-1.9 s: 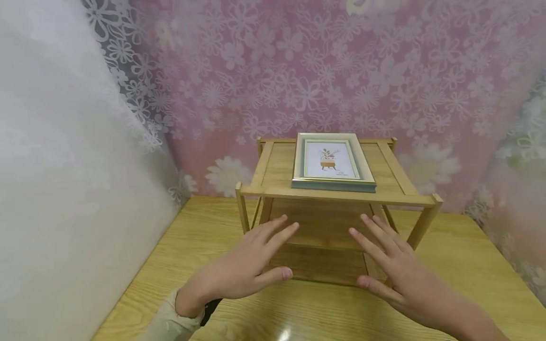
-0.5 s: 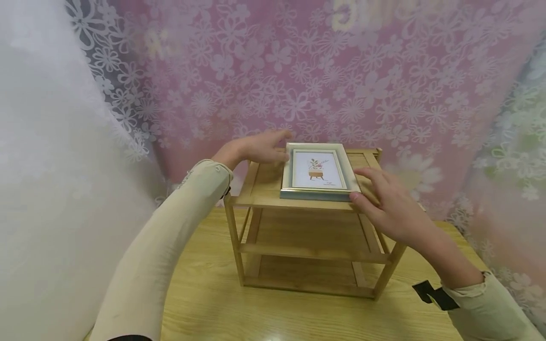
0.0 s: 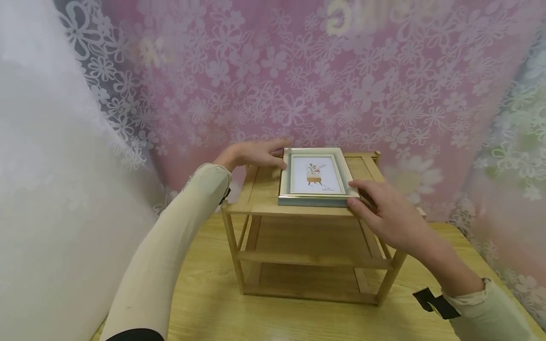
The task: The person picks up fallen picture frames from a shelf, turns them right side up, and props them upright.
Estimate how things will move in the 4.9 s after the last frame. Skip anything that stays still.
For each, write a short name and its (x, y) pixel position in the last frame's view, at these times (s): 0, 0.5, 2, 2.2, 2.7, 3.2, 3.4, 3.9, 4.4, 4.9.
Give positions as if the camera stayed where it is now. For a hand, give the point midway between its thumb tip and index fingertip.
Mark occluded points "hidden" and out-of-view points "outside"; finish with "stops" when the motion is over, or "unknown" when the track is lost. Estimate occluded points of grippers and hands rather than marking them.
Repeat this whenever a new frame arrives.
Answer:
cream and teal picture frame: (315, 175) (316, 174) (314, 163) (314, 161) (315, 163) (317, 164) (318, 162) (317, 158) (317, 155) (317, 152)
left hand: (298, 154) (296, 155) (296, 176) (295, 175) (296, 179) (295, 178) (294, 177) (292, 175) stops
right hand: (353, 192) (351, 191) (351, 176) (351, 175) (356, 180) (359, 182) (357, 181) (357, 180) stops

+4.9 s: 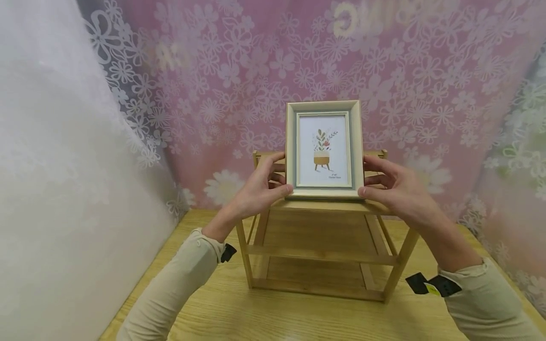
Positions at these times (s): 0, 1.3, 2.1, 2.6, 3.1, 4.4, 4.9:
cream and teal picture frame: (323, 150) (322, 145) (319, 142) (318, 141) (318, 139) (324, 140) (324, 139)
left hand: (297, 170) (299, 171) (300, 168) (304, 169) (309, 171) (314, 173) (314, 174)
right hand: (362, 173) (365, 164) (362, 158) (363, 155) (363, 152) (300, 95) (295, 101)

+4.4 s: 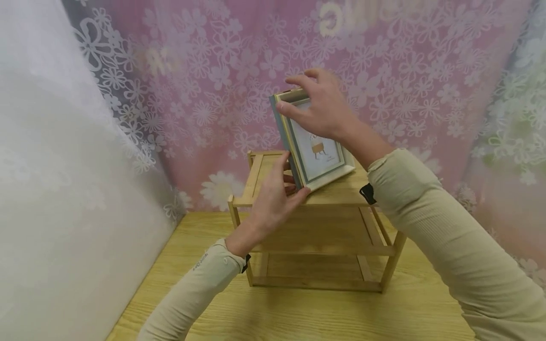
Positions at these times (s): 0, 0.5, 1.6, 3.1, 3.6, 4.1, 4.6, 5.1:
left hand: (306, 170) (305, 171) (308, 172) (306, 174) (302, 174) (295, 168) (289, 164) (289, 161)
right hand: (289, 94) (284, 101) (287, 111) (295, 110) stops

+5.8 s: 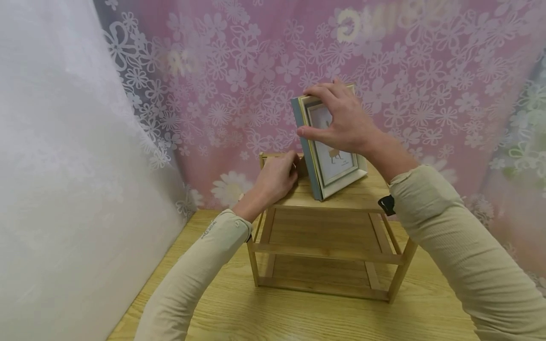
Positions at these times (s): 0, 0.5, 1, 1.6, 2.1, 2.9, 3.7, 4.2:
left hand: (302, 165) (302, 166) (302, 166) (302, 165) (302, 162) (315, 165) (308, 161) (306, 164)
right hand: (307, 113) (308, 112) (308, 112) (306, 110) (319, 94) (357, 82) (365, 90) (367, 91)

